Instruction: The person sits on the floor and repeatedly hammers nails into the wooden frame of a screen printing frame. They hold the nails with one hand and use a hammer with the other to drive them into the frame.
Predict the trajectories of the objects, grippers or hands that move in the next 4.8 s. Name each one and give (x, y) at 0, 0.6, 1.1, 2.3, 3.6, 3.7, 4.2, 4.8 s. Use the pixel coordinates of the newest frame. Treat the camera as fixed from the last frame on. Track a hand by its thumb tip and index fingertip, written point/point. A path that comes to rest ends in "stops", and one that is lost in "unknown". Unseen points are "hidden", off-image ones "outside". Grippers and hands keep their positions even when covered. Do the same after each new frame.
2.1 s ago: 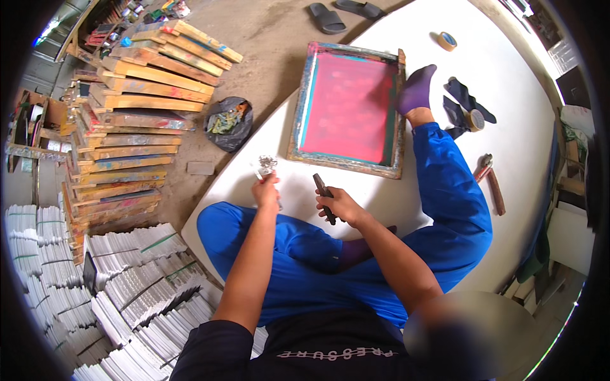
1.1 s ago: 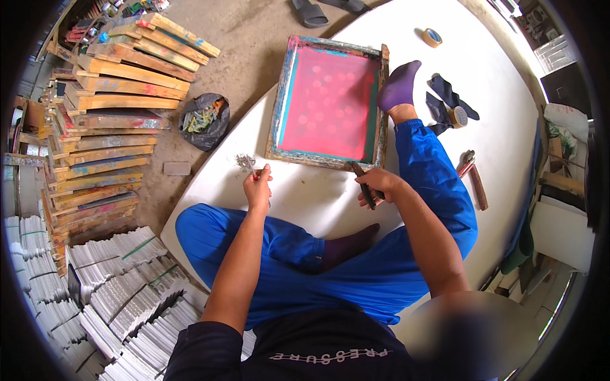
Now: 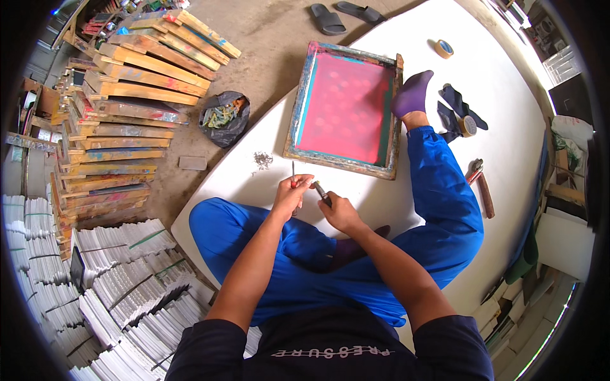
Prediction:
dark metal pliers: (324, 195) (340, 196) (354, 191) (356, 187) (359, 191) (359, 193) (361, 192) (361, 188)
thin screwdriver: (294, 185) (257, 181) (255, 180) (265, 177) (271, 178) stops
left hand: (309, 178)/(311, 180) (265, 163)/(266, 172) (261, 161)/(263, 169) (273, 160)/(275, 167) (280, 165)/(280, 170) stops
right hand: (321, 203)/(327, 202) (334, 193)/(334, 192) (349, 186)/(349, 189) (353, 187)/(351, 192) (354, 186)/(354, 188) (355, 188)/(355, 190) (356, 192)/(355, 196) (356, 189)/(359, 195)

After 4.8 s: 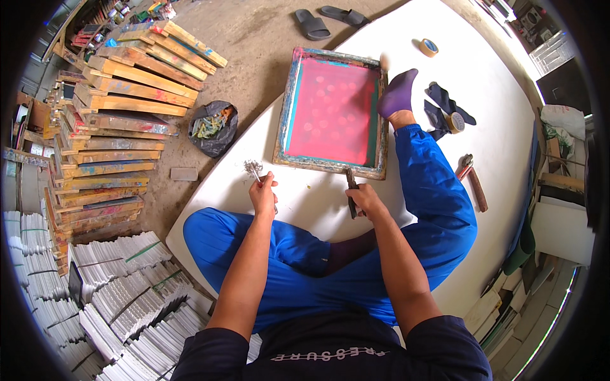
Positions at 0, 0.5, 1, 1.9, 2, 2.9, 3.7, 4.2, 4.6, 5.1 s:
dark metal pliers: (352, 190) (348, 186) (317, 193) (301, 198) (305, 196) (349, 189) (348, 185) (332, 197) (307, 205) (350, 191)
thin screwdriver: (262, 187) (264, 186) (278, 188) (245, 191) (242, 189) (249, 184) (253, 183) (267, 186) (278, 186) (246, 188)
left hand: (271, 173)/(272, 178) (273, 172)/(274, 178) (289, 179)/(294, 180) (256, 175)/(255, 178) (251, 174)/(251, 177) (257, 170)/(258, 172) (261, 170)/(263, 172) (280, 176)/(281, 176) (292, 180)/(293, 182) (248, 168)/(252, 176)
right hand: (347, 192)/(351, 198) (344, 189)/(346, 195) (313, 198)/(320, 200) (295, 199)/(296, 201) (299, 198)/(301, 199) (344, 185)/(344, 192) (343, 187)/(343, 193) (326, 196)/(325, 200) (301, 206)/(299, 208) (345, 184)/(344, 191)

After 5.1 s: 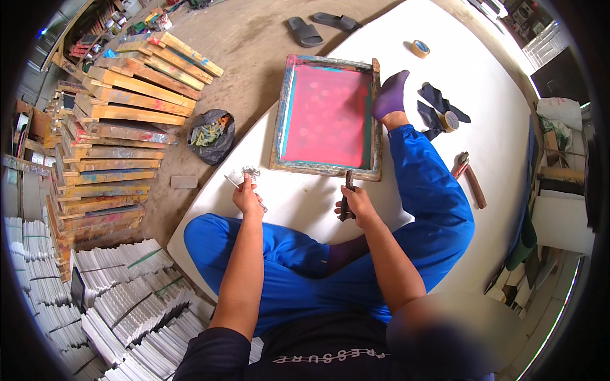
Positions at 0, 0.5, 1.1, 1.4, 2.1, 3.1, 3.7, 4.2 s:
dark metal pliers: (347, 193) (348, 192) (352, 187) (350, 188) (303, 206) (351, 192) (353, 186) (351, 186)
thin screwdriver: (245, 193) (247, 192) (252, 190) (252, 192) (273, 192) (252, 192) stops
left hand: (246, 174)/(250, 181) (251, 174)/(254, 181) (255, 173)/(259, 179) (256, 174)/(260, 180) (287, 184)/(289, 191) (255, 175)/(259, 182) (257, 174)/(261, 183) (259, 176)/(264, 184)
right hand: (342, 187)/(342, 194) (344, 184)/(345, 190) (348, 190)/(352, 197) (347, 191)/(350, 197) (297, 210)/(302, 215) (345, 188)/(345, 193) (349, 190)/(354, 195) (346, 187)/(349, 194)

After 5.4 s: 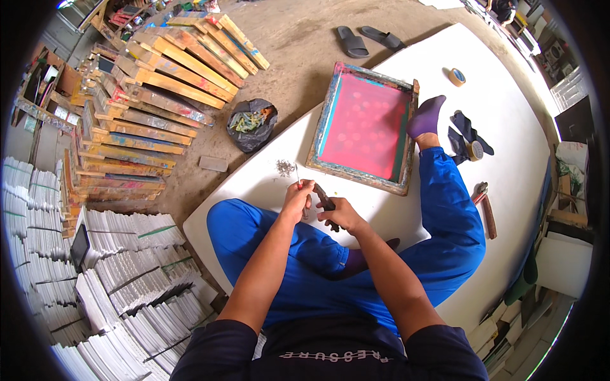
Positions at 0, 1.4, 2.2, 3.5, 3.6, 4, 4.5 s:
dark metal pliers: (327, 205) (369, 200) (371, 200) (342, 204) (356, 203) (374, 202) (381, 199)
thin screwdriver: (300, 188) (281, 187) (292, 187) (282, 184) stops
left hand: (313, 181)/(314, 187) (282, 169)/(290, 174) (293, 169)/(302, 175) (295, 173)/(294, 177) (290, 169)/(288, 176) stops
right hand: (320, 213)/(319, 208) (363, 197)/(362, 201) (366, 198)/(365, 205) (339, 197)/(335, 200) (354, 195)/(350, 201) (372, 193)/(370, 199) (375, 191)/(375, 201)

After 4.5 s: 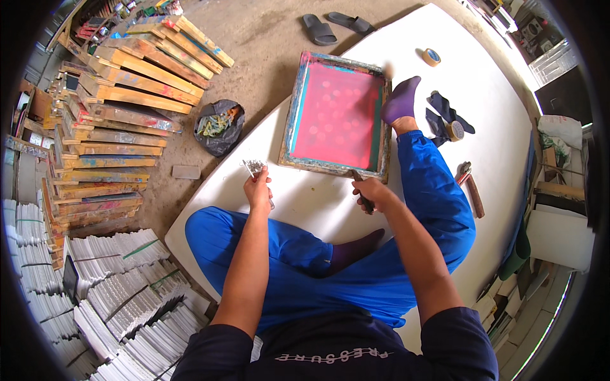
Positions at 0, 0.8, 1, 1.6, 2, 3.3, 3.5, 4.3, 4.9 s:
dark metal pliers: (362, 190) (325, 200) (310, 205) (316, 207) (358, 195) (356, 187) (357, 186) (309, 203) (303, 208)
thin screwdriver: (257, 183) (278, 189) (280, 188) (260, 188) (254, 186) (262, 185) (268, 188) (282, 189) (276, 191)
left hand: (265, 167)/(266, 174) (292, 177)/(293, 178) (296, 181)/(297, 182) (268, 173)/(268, 177) (257, 167)/(260, 175) (266, 168)/(271, 176) (276, 172)/(278, 179) (297, 183)/(300, 187) (286, 181)/(287, 189)
right hand: (355, 182)/(355, 192) (318, 197)/(319, 205) (302, 203)/(305, 210) (311, 205)/(309, 203) (353, 189)/(352, 193) (351, 189)/(355, 192) (353, 187)/(356, 190) (304, 209)/(310, 211) (296, 208)/(294, 208)

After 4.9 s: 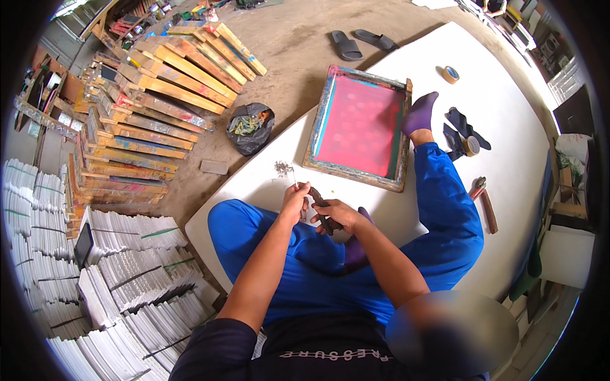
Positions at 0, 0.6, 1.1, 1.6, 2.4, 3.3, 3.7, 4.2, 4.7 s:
dark metal pliers: (322, 209) (345, 198) (383, 187) (362, 194) (372, 201) (378, 194) (379, 194) (384, 181) (386, 182)
thin screwdriver: (298, 191) (289, 185) (299, 159) (299, 187) (321, 177) (335, 177) (339, 173) (369, 150) (371, 154)
left hand: (309, 183)/(309, 190) (299, 175)/(299, 180) (312, 148)/(312, 152) (313, 178)/(311, 182) (334, 174)/(328, 169) (345, 175)/(342, 169) (345, 172)/(342, 167) (370, 153)/(365, 151) (369, 155)/(366, 151)
right hand: (316, 208)/(314, 208) (341, 194)/(337, 195) (383, 183)/(374, 179) (360, 191)/(356, 189) (368, 197)/(367, 201) (371, 192)/(374, 197) (373, 192)/(374, 196) (380, 178)/(378, 180) (382, 180)/(380, 181)

